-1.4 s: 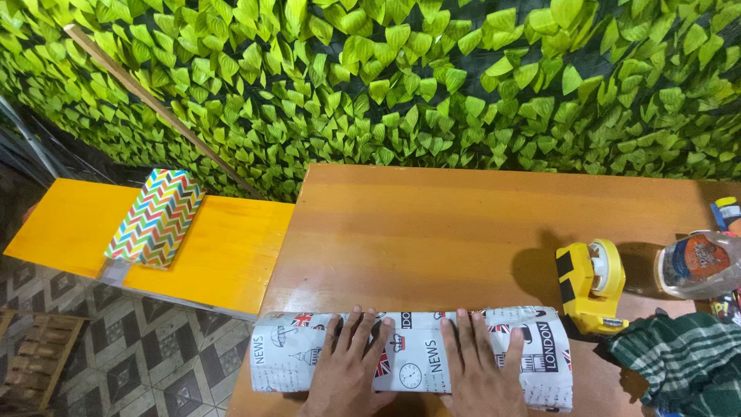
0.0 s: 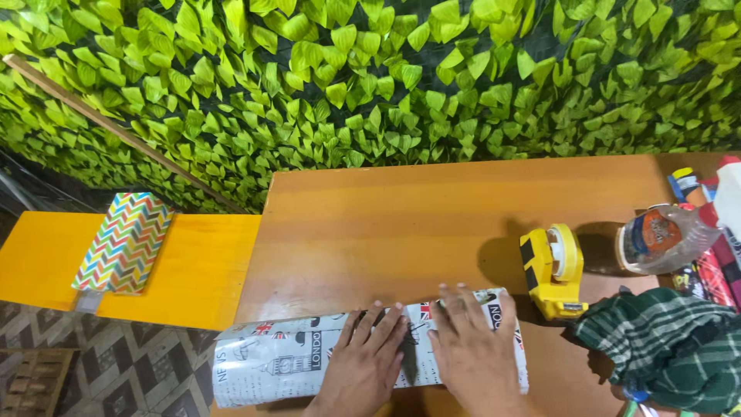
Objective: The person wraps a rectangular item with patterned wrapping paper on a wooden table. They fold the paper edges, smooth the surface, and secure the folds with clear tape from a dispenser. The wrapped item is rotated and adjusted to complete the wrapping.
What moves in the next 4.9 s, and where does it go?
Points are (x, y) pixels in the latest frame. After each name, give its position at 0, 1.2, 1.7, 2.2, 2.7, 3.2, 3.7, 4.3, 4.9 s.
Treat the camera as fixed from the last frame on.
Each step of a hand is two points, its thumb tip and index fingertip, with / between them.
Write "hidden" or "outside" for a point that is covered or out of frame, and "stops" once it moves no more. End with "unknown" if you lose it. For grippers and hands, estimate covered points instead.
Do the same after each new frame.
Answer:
piece of clear tape: hidden hidden hidden hidden (569, 322) (571, 318) (491, 332) (412, 310) (414, 305)
left hand: (399, 359)/(402, 319) (401, 359)/(411, 317) (424, 404)/(408, 318) (424, 394)/(410, 317) (427, 392)/(415, 315) (425, 392)/(413, 317) (422, 388)/(410, 317) (415, 389)/(409, 321) (393, 319)/(405, 311)
right hand: (434, 337)/(440, 305) (430, 350)/(435, 324) (578, 293)/(589, 288) (569, 283)/(570, 289) (574, 328)/(578, 328) (570, 324)/(572, 330) (502, 345)/(498, 335) (419, 312)/(416, 311) (424, 322)/(421, 317)

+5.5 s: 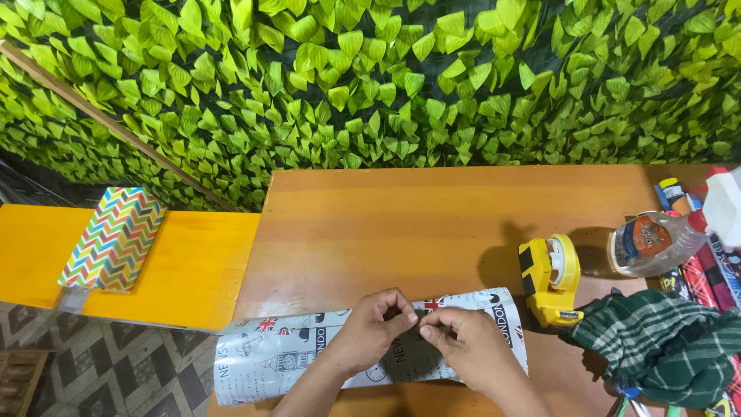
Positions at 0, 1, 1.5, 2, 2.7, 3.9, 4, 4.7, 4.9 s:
left hand: (415, 315)/(411, 321) (407, 319)/(407, 324) (406, 315)/(412, 300) (393, 332)/(401, 323) (399, 328)/(408, 317) (402, 330)/(406, 312) (400, 330)/(407, 309) (405, 333)/(418, 311) (402, 335)/(419, 310)
right hand: (425, 331)/(426, 330) (445, 348)/(420, 328) (447, 340)/(442, 327) (425, 305)/(428, 299) (427, 321)/(431, 315) (429, 341)/(429, 314) (429, 345)/(428, 318) (424, 363)/(432, 336) (424, 365)/(432, 341)

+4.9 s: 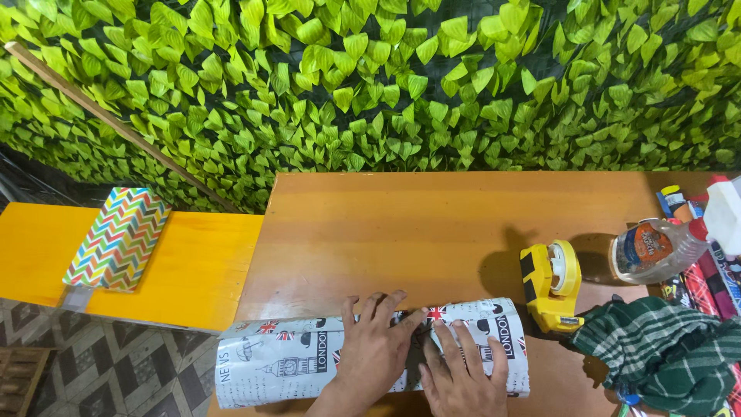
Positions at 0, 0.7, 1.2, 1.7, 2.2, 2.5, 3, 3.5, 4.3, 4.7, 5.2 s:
parcel in London-print wrapping paper: (374, 352) (371, 350) (367, 349) (365, 346) (370, 346) (369, 348) (368, 348) (373, 349) (389, 347) (385, 345) (380, 349)
left hand: (403, 336)/(420, 311) (406, 342)/(417, 322) (424, 336)/(422, 319) (422, 331)/(427, 314) (412, 336)/(410, 302) (408, 339)/(410, 312) (405, 356)/(402, 320) (377, 346)/(373, 324) (293, 333)/(292, 310) (287, 336)/(284, 322) (271, 333)/(277, 314)
right hand: (424, 366)/(433, 343) (423, 373)/(434, 354) (461, 348)/(463, 323) (442, 340)/(442, 316) (437, 345)/(433, 313) (424, 355)/(428, 311) (425, 357)/(428, 321) (392, 357)/(393, 318) (318, 345)/(322, 319) (321, 350)/(328, 327) (298, 359)/(311, 323)

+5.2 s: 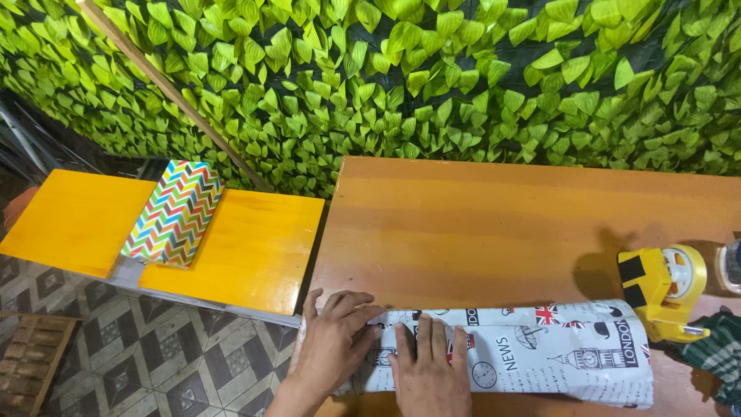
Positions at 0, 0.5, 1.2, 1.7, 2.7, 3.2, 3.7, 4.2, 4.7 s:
parcel in London-print wrapping paper: (471, 352) (471, 355) (474, 355) (483, 358) (541, 355) stops
piece of clear tape: hidden hidden hidden hidden (680, 335) (683, 342) (657, 388) (507, 396) (434, 386)
left hand: (374, 332)/(380, 312) (379, 340)/(381, 326) (379, 345)/(382, 324) (525, 367)/(521, 340) (671, 330)/(660, 330) (690, 336)/(671, 329) outside/(659, 383) (508, 415)/(496, 414) (415, 396)/(387, 415)
right hand: (393, 358)/(404, 321) (392, 358)/(400, 314) (393, 362)/(401, 322) (683, 334)/(678, 327) (689, 337)/(689, 344) (675, 344)/(675, 350) (671, 401)/(654, 394) (534, 389)/(530, 363) (438, 395)/(435, 356)

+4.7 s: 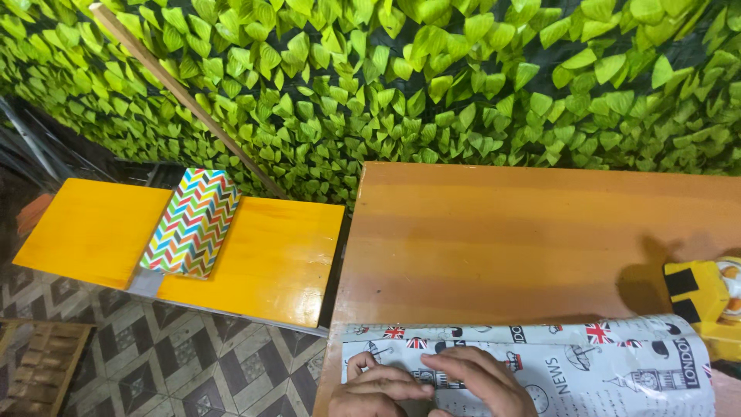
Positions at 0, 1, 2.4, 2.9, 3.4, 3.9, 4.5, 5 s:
parcel in London-print wrapping paper: (526, 373) (513, 368) (505, 370) (504, 371) (502, 370) (503, 371) (500, 369) (506, 371)
piece of clear tape: (431, 395) hidden (404, 351) (404, 351) hidden hidden hidden hidden
left hand: (411, 405)/outside (373, 353)/(395, 322) (409, 377)/(397, 362) (410, 375)/(404, 358) (408, 374)/(402, 353) (406, 377)/(399, 365) stops
right hand: (436, 404)/(434, 364) (432, 390)/(434, 382) (419, 358)/(417, 346) (415, 357)/(412, 344) (416, 362)/(422, 342) (417, 369)/(429, 365) (412, 367)/(416, 347) (416, 360)/(409, 330)

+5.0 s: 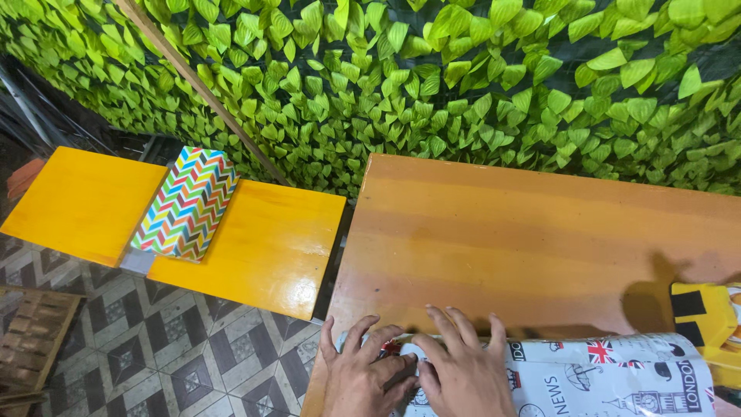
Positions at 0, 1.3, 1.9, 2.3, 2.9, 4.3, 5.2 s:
parcel in London-print wrapping paper: (522, 383) (501, 393) (517, 389) (529, 390) (538, 396) stops
left hand: (412, 384)/(409, 367) (435, 401)/(445, 355) outside/(516, 362) outside/(701, 413) outside/(733, 383) outside outside
right hand: (424, 366)/(416, 335) (450, 404)/(467, 367) (589, 408)/(592, 382) outside/(724, 362) (740, 356)/(735, 359) outside outside/(526, 413)

